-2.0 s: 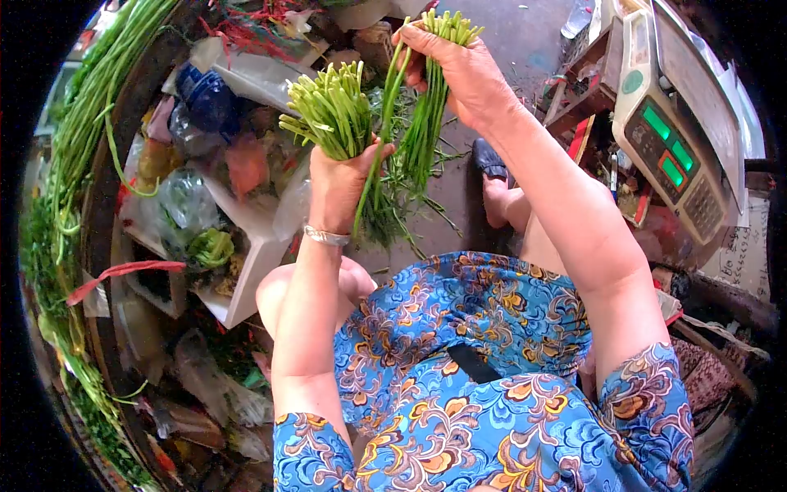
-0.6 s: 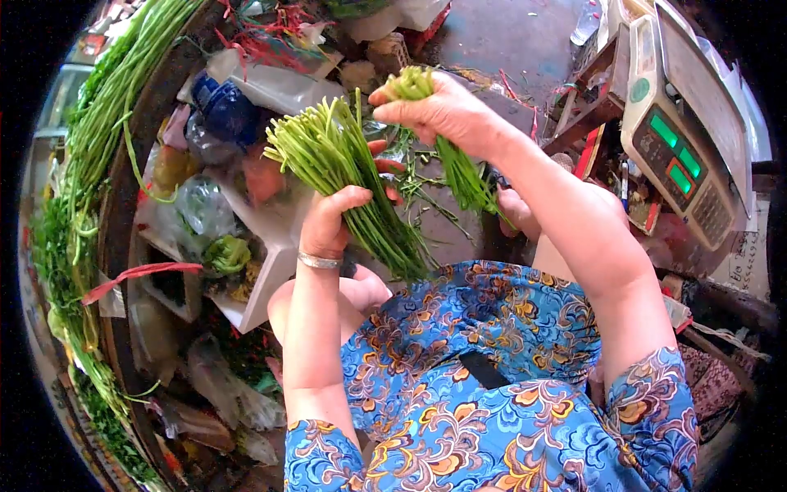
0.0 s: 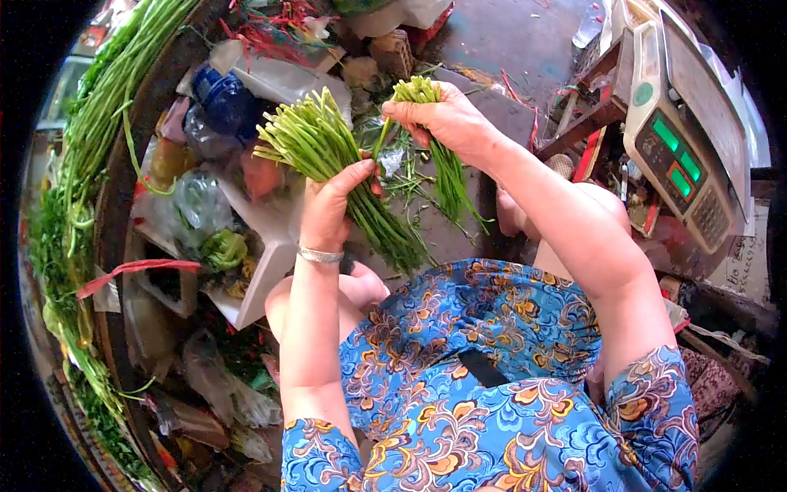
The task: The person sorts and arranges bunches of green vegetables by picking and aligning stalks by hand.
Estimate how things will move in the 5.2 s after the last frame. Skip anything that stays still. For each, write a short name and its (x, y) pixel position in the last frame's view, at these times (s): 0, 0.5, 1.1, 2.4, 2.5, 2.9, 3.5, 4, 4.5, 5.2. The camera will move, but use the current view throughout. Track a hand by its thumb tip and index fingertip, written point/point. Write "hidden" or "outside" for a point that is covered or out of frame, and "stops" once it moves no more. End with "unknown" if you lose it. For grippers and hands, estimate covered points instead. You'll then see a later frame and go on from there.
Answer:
large bunch of green stalks: (334, 166) (306, 175) (302, 170) (323, 165) (314, 170) (314, 171) (317, 167) (317, 171) (329, 161) (300, 178)
smaller bunch of green stalks: (438, 145) (507, 86) (495, 80) (472, 99) (489, 90) (481, 110) (476, 99) (472, 103) (439, 127) (527, 81)
left hand: (369, 165)/(365, 154) (342, 171)/(335, 163) (335, 167)/(330, 146) (358, 167)/(354, 157) (350, 169)/(346, 159) (343, 166)/(340, 159) (355, 171)/(343, 158) (351, 173)/(340, 162) (368, 167)/(365, 156) (331, 176)/(325, 171)
right hand: (387, 111)/(401, 122) (504, 21)/(507, 30) (478, 21)/(470, 29) (450, 42)/(460, 52) (484, 28)/(489, 40) (448, 49)/(455, 56) (458, 40)/(465, 51) (441, 55)/(441, 56) (396, 91)/(401, 95) (537, 14)/(537, 27)

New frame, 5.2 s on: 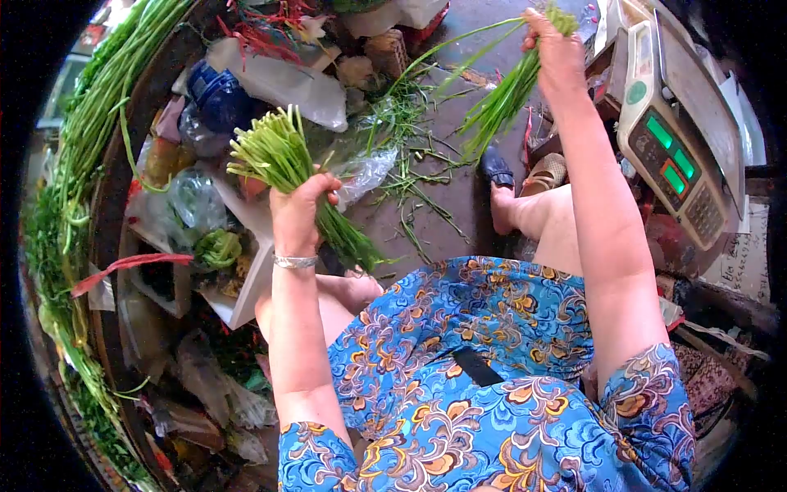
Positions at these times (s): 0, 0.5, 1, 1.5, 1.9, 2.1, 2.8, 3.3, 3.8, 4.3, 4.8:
large bunch of green stalks: (295, 175) (330, 163) (351, 164) (333, 166) (309, 176) (333, 165) (328, 162) (302, 177) (310, 157) (341, 144) (341, 143)
smaller bunch of green stalks: (521, 79) (459, 103) (436, 139) (474, 95) (524, 73) (457, 124) (456, 116) (511, 79) (477, 102) (443, 127) (441, 148)
left hand: (326, 173)/(320, 167) (362, 174)/(369, 137) (389, 178)/(394, 167) (369, 171)/(370, 167) (342, 168)/(341, 165) (364, 164)/(364, 156) (360, 164)/(359, 161) (331, 172)/(327, 167) (350, 159)/(342, 142) (383, 154)/(374, 143) (382, 153)/(378, 145)
right hand: (532, 12)/(531, 26) (422, 59)/(426, 59) (381, 102)/(402, 115) (452, 34)/(456, 35) (535, 11)/(540, 24) (403, 88)/(406, 83) (414, 74)/(420, 77) (511, 15)/(518, 33) (436, 52)/(446, 58) (396, 89)/(408, 95) (386, 126)/(397, 131)

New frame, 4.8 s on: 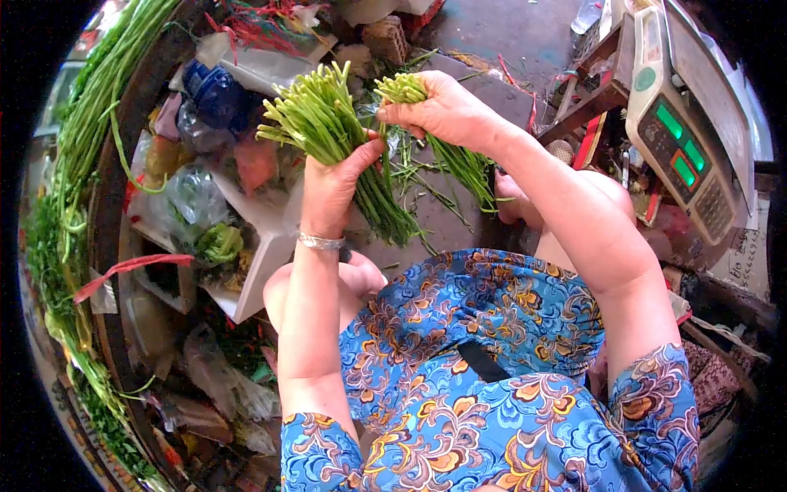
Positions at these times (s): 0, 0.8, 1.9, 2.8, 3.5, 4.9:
large bunch of green stalks: (334, 135) (310, 142) (343, 147) (328, 142) (284, 163) (321, 155)
smaller bunch of green stalks: (440, 138) (460, 123) (431, 137) (442, 126) (525, 55) (454, 110)
left hand: (378, 145)/(374, 136) (343, 139)/(335, 117) (377, 164)/(387, 135) (365, 140)/(361, 129) (315, 152)/(307, 146) (351, 156)/(354, 149)
right hand: (381, 116)/(393, 121) (410, 98)/(421, 105) (366, 98)/(373, 104) (387, 79)/(398, 88) outside/(541, 3) (404, 58)/(412, 65)

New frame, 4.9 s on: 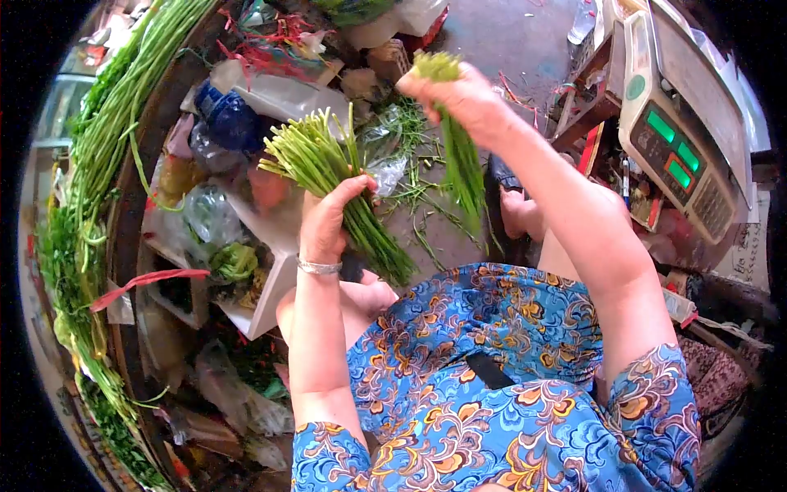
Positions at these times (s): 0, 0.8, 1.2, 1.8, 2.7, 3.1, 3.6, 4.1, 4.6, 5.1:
large bunch of green stalks: (332, 178) (300, 192) (328, 173) (331, 175) (341, 177) (345, 174) (331, 174) (318, 181) (333, 178) (338, 173)
smaller bunch of green stalks: (453, 133) (509, 77) (450, 112) (462, 110) (448, 136) (441, 156) (438, 139) (463, 119) (435, 128) (427, 159)
left hand: (360, 179)/(362, 172) (334, 185)/(327, 180) (363, 172)/(360, 165) (364, 177)/(361, 172) (371, 193)/(381, 151) (375, 181)/(380, 159) (368, 173)/(365, 164) (350, 176)/(346, 167) (365, 177)/(369, 163) (372, 174)/(375, 161)
right hand: (404, 86)/(412, 92) (516, 15)/(513, 21) (420, 64)/(421, 73) (418, 66)/(425, 72) (391, 109)/(395, 107) (383, 134)/(390, 135) (395, 99)/(406, 108) (421, 69)/(436, 77) (405, 77)/(402, 91) (384, 128)/(390, 133)

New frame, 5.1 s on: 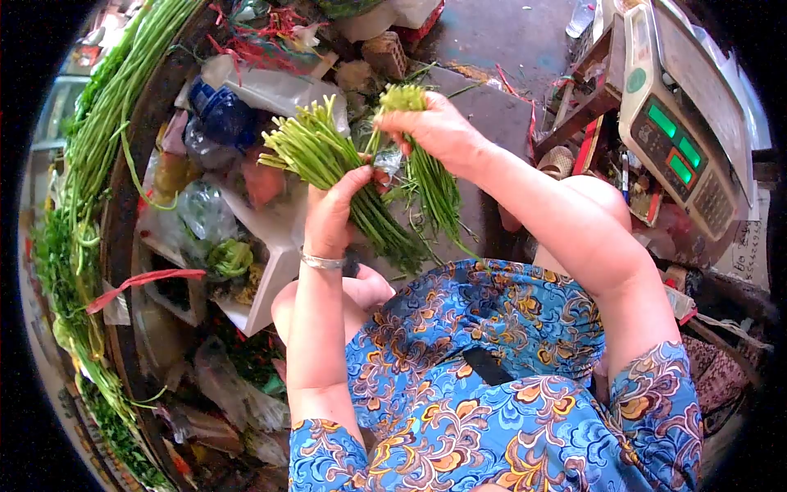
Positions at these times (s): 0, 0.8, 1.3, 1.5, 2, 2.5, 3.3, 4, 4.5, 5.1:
large bunch of green stalks: (332, 170) (301, 188) (299, 182) (317, 172) (346, 167) (339, 167) (320, 175) (340, 170) (350, 166) (329, 171)
smaller bunch of green stalks: (423, 155) (479, 92) (467, 104) (447, 119) (420, 138) (432, 162) (467, 94) (468, 82) (432, 163) (428, 145)
left hand: (366, 170)/(369, 157) (329, 180)/(325, 174) (325, 179)/(319, 168) (353, 173)/(352, 164) (388, 168)/(380, 157) (377, 169)/(371, 159) (356, 173)/(349, 163) (371, 186)/(370, 168) (388, 178)/(388, 161) (365, 169)/(364, 156)
right hand: (379, 123)/(385, 129) (462, 36)/(455, 35) (432, 65)/(429, 60) (406, 96)/(402, 91) (380, 122)/(376, 118) (376, 134)/(387, 140) (433, 47)/(443, 57) (444, 32)/(443, 41) (374, 148)/(376, 144) (380, 113)/(393, 115)

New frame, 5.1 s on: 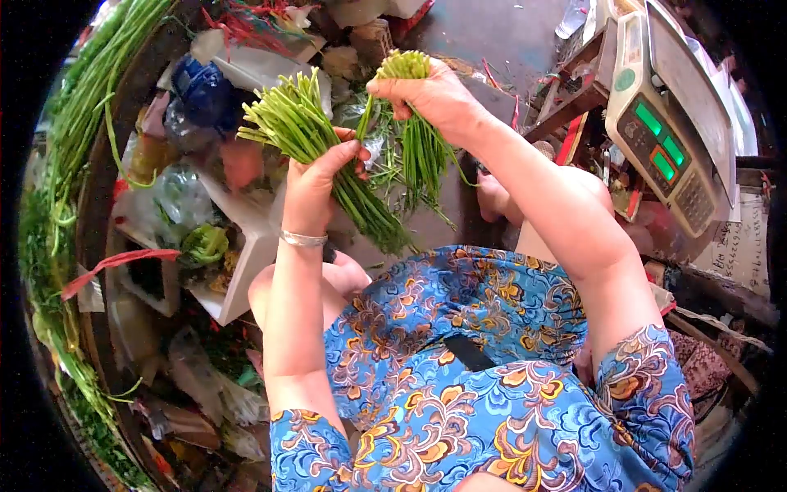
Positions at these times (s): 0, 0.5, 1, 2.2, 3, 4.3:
large bunch of green stalks: (315, 145) (313, 144) (289, 156) (321, 135) (310, 136) (324, 148)
smaller bunch of green stalks: (418, 123) (413, 125) (451, 76) (409, 137) (406, 150) (428, 122)
left hand: (351, 145)/(351, 132) (350, 145)/(343, 134) (323, 151)/(315, 143) (367, 146)/(355, 129) (355, 140)/(344, 125) (359, 158)/(371, 130)
right hand: (372, 88)/(385, 91) (370, 88)/(374, 92) (420, 33)/(425, 39) (360, 110)/(370, 117) (355, 145)/(357, 135) (373, 96)/(371, 93)

